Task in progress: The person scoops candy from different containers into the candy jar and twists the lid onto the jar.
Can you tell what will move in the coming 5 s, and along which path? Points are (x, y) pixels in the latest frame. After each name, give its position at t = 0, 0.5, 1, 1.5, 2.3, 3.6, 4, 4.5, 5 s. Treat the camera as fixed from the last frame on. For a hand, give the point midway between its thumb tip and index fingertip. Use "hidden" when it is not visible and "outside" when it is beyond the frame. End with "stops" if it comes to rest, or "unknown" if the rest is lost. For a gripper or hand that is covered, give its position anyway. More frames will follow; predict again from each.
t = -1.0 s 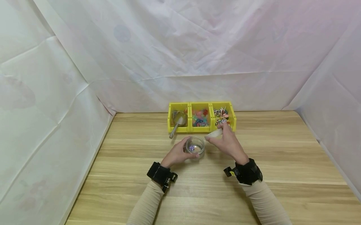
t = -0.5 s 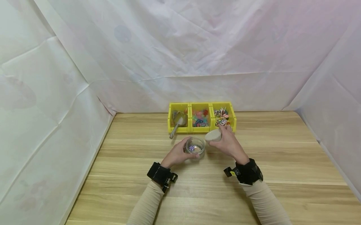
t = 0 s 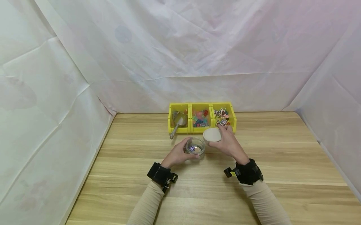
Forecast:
round white jar lid: (212, 135) (206, 135) (200, 137) (197, 140) (197, 143) (198, 147) stops
right hand: (213, 134) (205, 135) (200, 137) (196, 140) (195, 144) (197, 147) stops

